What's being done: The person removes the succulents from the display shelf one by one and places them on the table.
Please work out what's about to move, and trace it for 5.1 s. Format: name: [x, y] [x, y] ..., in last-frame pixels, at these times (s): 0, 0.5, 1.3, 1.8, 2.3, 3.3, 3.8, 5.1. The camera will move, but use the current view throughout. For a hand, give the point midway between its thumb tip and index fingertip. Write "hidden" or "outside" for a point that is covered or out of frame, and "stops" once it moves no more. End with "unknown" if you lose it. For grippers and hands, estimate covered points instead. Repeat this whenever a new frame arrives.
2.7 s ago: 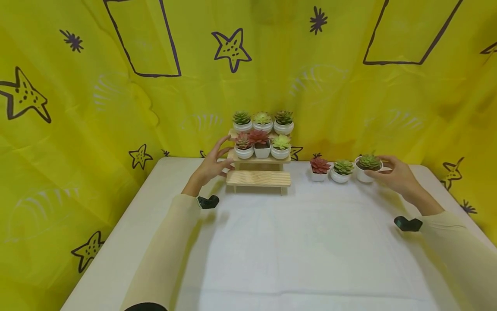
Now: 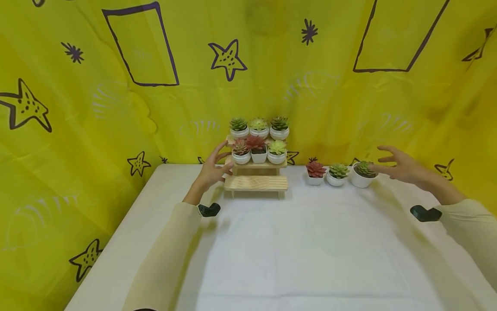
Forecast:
right hand: [379, 157] [377, 145] [352, 138] [331, 138] [311, 148] [284, 152] stops

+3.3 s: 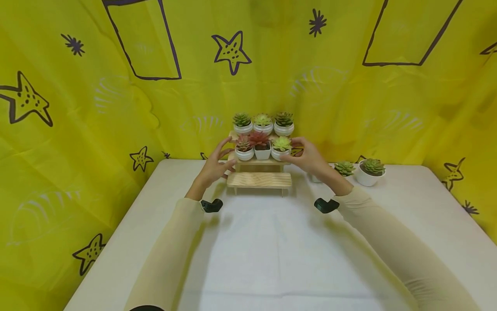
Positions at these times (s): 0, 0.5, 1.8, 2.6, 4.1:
lime succulent in ribbed white pot: [282, 149] [282, 149] [284, 149] [296, 147] [319, 171]
right hand: [289, 149] [286, 149] [288, 150] [302, 147] [324, 173]

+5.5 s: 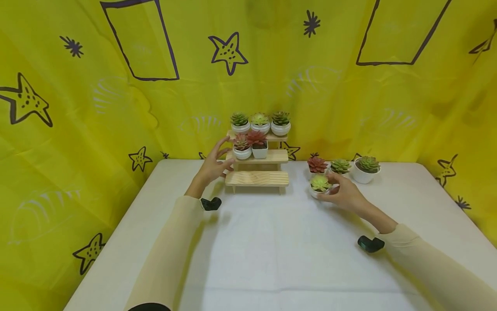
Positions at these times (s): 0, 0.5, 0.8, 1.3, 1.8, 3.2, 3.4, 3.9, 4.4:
right hand: [325, 186] [327, 187] [327, 188] [327, 188] [328, 186] [338, 169] [334, 163] [319, 156] [298, 151]

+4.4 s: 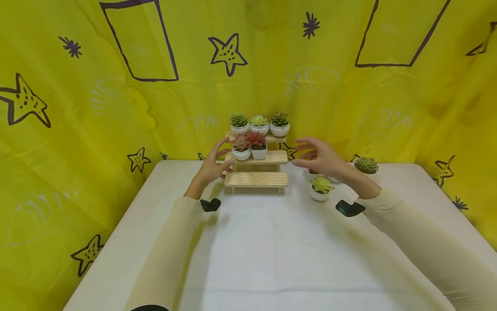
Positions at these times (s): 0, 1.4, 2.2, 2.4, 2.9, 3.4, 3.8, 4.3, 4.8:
right hand: [298, 152] [274, 147] [268, 147] stops

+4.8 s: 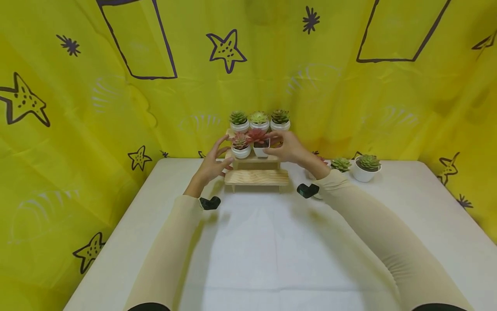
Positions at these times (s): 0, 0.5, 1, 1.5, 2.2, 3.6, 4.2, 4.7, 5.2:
red succulent in square white pot: [260, 143] [263, 141] [272, 144] [294, 151] [324, 163] [350, 181] [347, 186] stops
right hand: [268, 145] [272, 143] [282, 146] [304, 155] [334, 166] [360, 182] [356, 185] stops

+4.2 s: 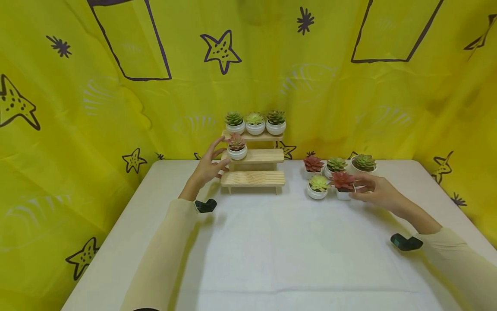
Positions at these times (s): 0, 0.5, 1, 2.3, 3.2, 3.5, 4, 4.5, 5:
right hand: [352, 185] [354, 187] [354, 187] [360, 165] [338, 154] [325, 151] [305, 148] [286, 146] [268, 144]

